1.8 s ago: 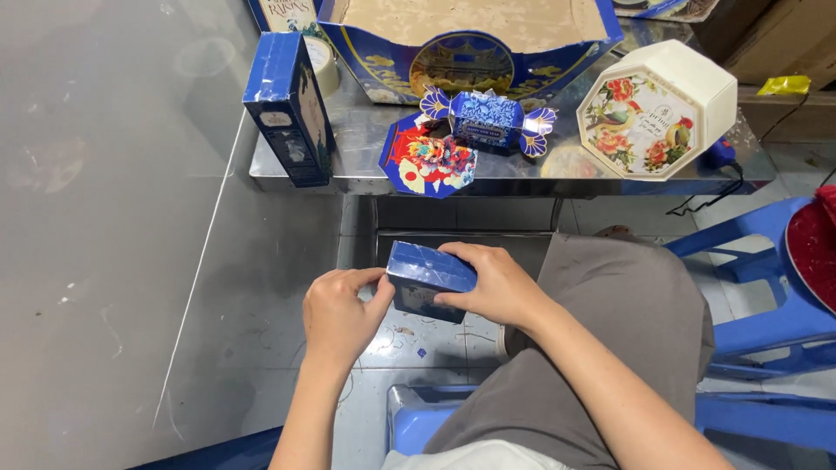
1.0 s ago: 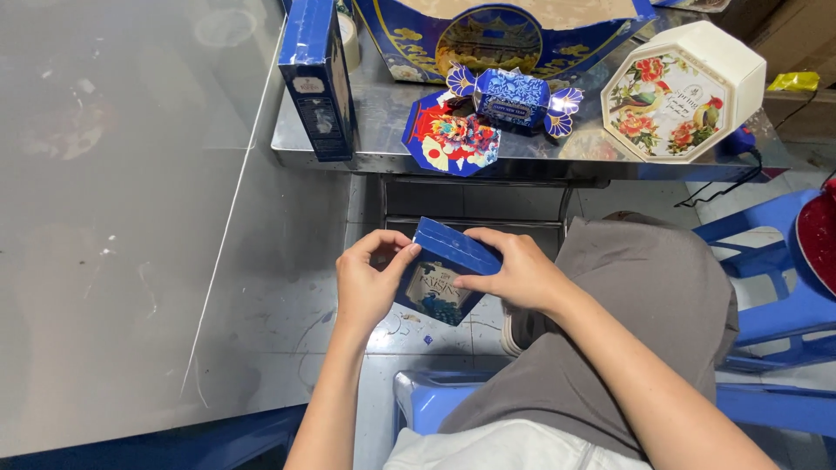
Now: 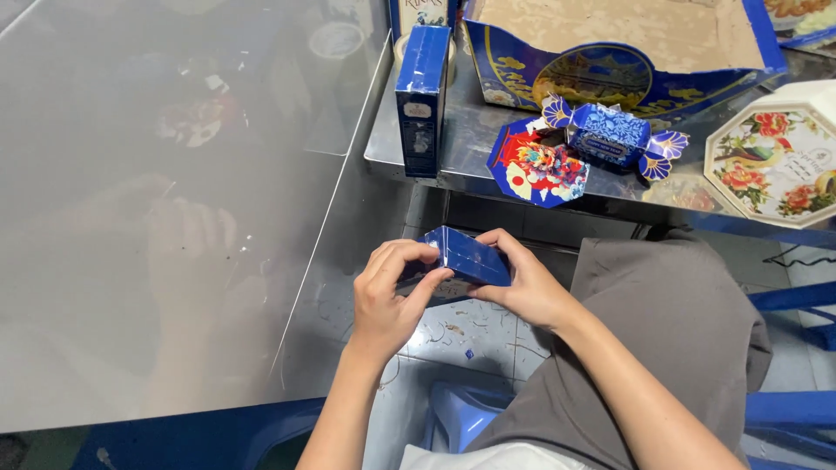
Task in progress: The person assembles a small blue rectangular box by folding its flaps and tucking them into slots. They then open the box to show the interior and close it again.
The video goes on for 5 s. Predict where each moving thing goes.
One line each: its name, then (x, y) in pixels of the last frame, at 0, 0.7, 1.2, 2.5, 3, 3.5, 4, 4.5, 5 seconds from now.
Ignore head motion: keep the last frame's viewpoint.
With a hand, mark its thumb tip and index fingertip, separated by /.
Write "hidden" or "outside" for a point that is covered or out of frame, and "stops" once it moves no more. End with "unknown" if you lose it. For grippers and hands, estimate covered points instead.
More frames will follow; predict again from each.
blue raisins box with peacock print: (457, 261) (456, 267) (487, 241) (598, 261) (607, 247) (611, 252) (598, 259) (569, 255) (564, 253)
left hand: (449, 271)/(438, 263) (459, 274)/(450, 278) (352, 258)/(354, 267) (587, 244)/(578, 247) (611, 231)/(609, 224) (598, 253)/(605, 253) (587, 245)/(594, 235) (551, 241)/(554, 239) (548, 242)/(550, 236)
right hand: (468, 302)/(466, 253) (463, 296)/(472, 253) (522, 253)/(535, 226) (589, 277)/(610, 243) (602, 266)/(615, 234) (596, 274)/(618, 236) (586, 263)/(599, 229) (558, 261)/(578, 226) (551, 257)/(574, 224)

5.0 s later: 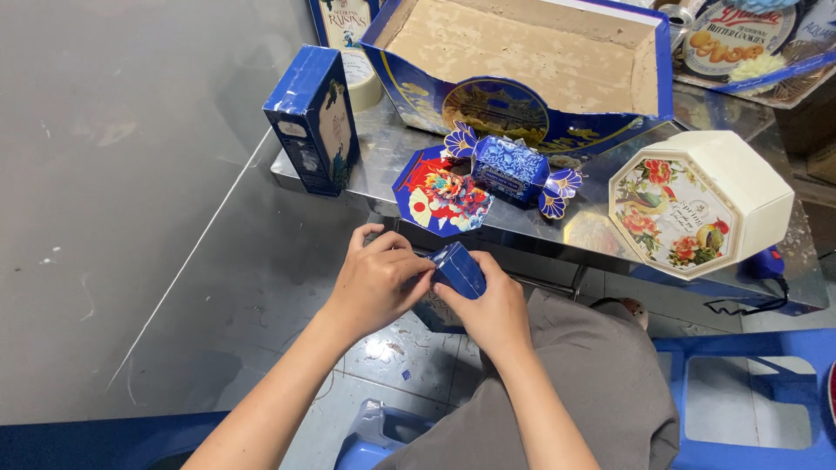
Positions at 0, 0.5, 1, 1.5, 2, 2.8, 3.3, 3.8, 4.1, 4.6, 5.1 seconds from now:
blue raisins box with peacock print: (447, 285) (437, 281) (429, 270) (434, 269) (435, 282) (435, 280) (422, 279) (414, 279) (423, 278) (437, 278) (398, 295)
left hand: (429, 272)/(433, 266) (423, 256)/(427, 254) (354, 235)/(359, 243) (384, 281)/(386, 255) (426, 272)/(427, 266) (329, 229)/(335, 251) (406, 271)/(406, 255) (410, 273)/(411, 268) (413, 276)/(414, 267) (420, 272)/(416, 270) (395, 285)/(402, 297)
right hand: (433, 287)/(467, 255) (425, 278)/(448, 249) (449, 261)/(468, 239) (435, 285)/(460, 229) (430, 290)/(428, 258) (472, 256)/(476, 241) (434, 277)/(433, 260) (439, 274)/(440, 257) (433, 282)/(437, 259) (440, 283)/(445, 262) (422, 292)/(430, 266)

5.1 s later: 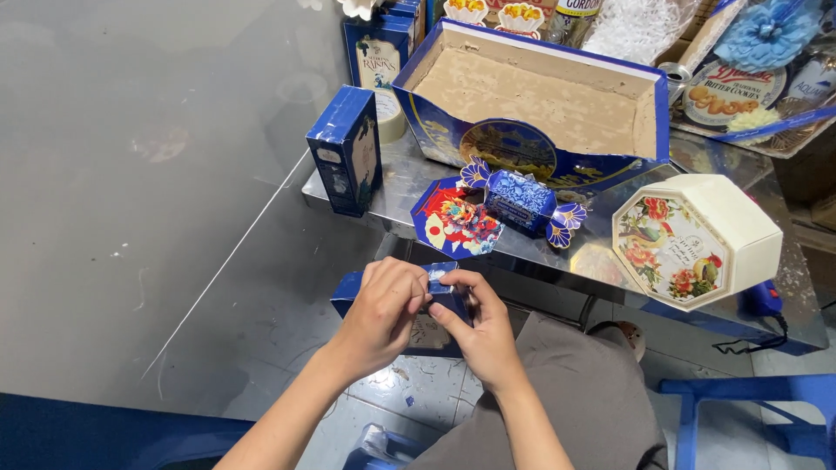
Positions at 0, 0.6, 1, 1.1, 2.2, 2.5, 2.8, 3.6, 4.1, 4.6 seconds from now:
blue raisins box with peacock print: (411, 309) (439, 292) (435, 296) (433, 300) (425, 308) (408, 305) (401, 306) (407, 299) (425, 297) (431, 304)
left hand: (409, 300)/(415, 310) (290, 248)/(309, 246) (300, 266)/(306, 255) (304, 267)/(319, 248) (386, 305)/(385, 303) (372, 301)/(376, 296) (362, 306)/(359, 309) (373, 334)/(396, 320) (312, 291)/(322, 282) (356, 272)/(363, 273)
right hand: (433, 308)/(442, 285) (483, 274)/(500, 256) (484, 277)/(500, 259) (477, 280)/(495, 261) (443, 311)/(453, 286) (427, 310)/(435, 283) (416, 312)/(419, 289) (443, 289)/(458, 269) (470, 291)/(487, 269) (484, 294)/(498, 270)

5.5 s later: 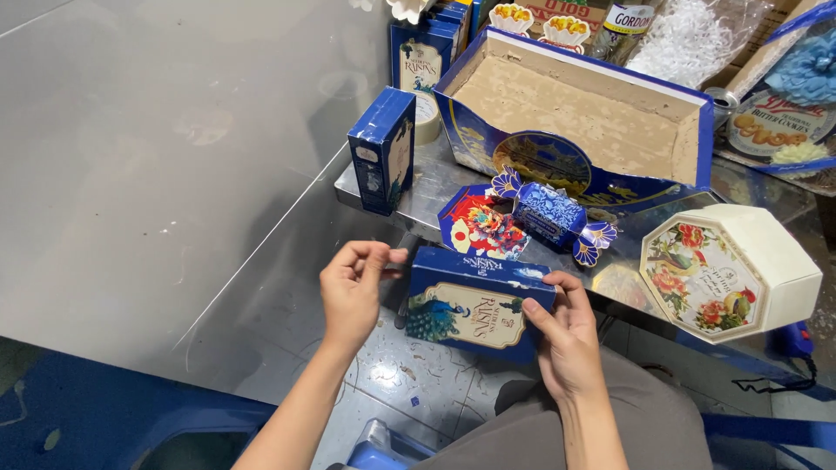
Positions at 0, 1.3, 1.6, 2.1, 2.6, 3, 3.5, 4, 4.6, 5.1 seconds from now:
blue raisins box with peacock print: (478, 302) (507, 305) (504, 307) (497, 321) (475, 288) (479, 288) (488, 278) (480, 277) (476, 288) (467, 310)
left hand: (382, 247)/(389, 251) (437, 279)/(440, 264) (432, 278)/(435, 277) (434, 291)/(433, 292) (375, 254)/(381, 262) (326, 261)/(349, 262) (390, 267)/(369, 265) (408, 267)/(413, 248) (415, 280)/(409, 287) (402, 294)/(405, 297)
right hand: (528, 302)/(548, 282) (555, 311)/(579, 293) (548, 316)/(569, 296) (541, 313)/(559, 293) (532, 288)/(551, 269) (545, 285)/(552, 264) (548, 282)/(546, 266) (539, 279)/(544, 264) (512, 277)/(535, 270) (497, 283)/(519, 274)

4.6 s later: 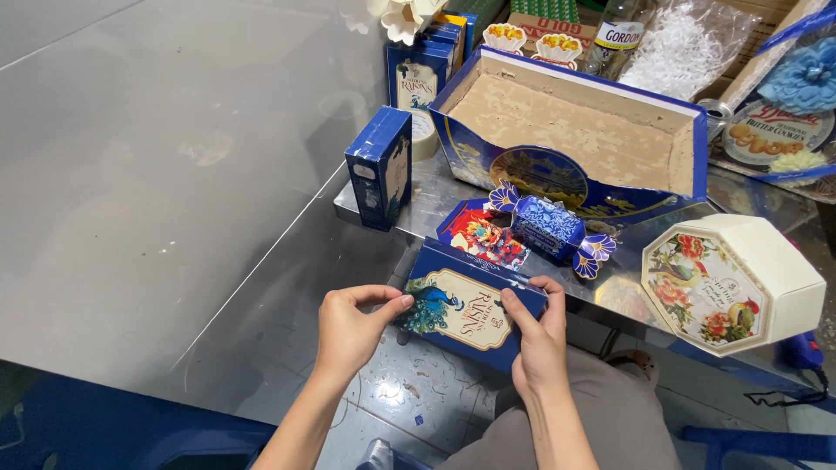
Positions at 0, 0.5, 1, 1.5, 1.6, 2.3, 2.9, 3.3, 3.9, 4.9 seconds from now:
blue raisins box with peacock print: (472, 304) (464, 326) (494, 326) (497, 341) (498, 339) (498, 336) (500, 338) (510, 324) (504, 331) (496, 366)
left hand: (410, 297)/(404, 304) (397, 311)/(401, 314) (431, 315)/(429, 307) (416, 296)/(426, 320) (411, 293)/(421, 319) (424, 328)/(431, 321) (430, 328)/(433, 328) (413, 318)/(413, 347) (432, 335)/(434, 335) (430, 386)/(428, 382)
right hand: (508, 292)/(531, 285) (493, 299)/(516, 289) (530, 303)/(549, 297) (527, 314)/(551, 303) (528, 314)/(551, 303) (519, 316)/(549, 301) (517, 320)/(549, 302) (551, 306)/(568, 308) (539, 310)/(555, 313) (515, 330)/(532, 334)

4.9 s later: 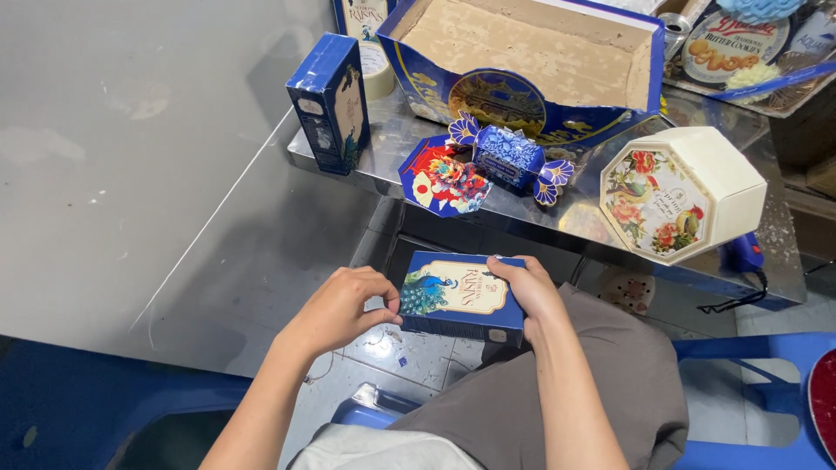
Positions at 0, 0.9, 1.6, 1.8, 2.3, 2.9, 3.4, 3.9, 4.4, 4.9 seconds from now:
blue raisins box with peacock print: (462, 295) (448, 259) (456, 263) (457, 260) (446, 253) (449, 277) (433, 262) (401, 245) (397, 241) (395, 237)
left hand: (399, 318)/(396, 314) (389, 254)/(388, 248) (443, 275)/(444, 284) (444, 274)/(443, 290) (444, 270)/(434, 283) (414, 291)/(420, 296) (387, 267)/(394, 265) (387, 257)/(385, 239) (388, 255)/(387, 258) (390, 249)/(387, 253)
right hand: (479, 260)/(497, 263) (456, 273)/(483, 230) (460, 286)/(482, 228) (457, 284)/(480, 227) (452, 279)/(475, 227) (443, 298)/(432, 252) (439, 280)/(453, 239) (416, 267)/(436, 229) (412, 265)/(433, 223) (409, 262)/(433, 221)

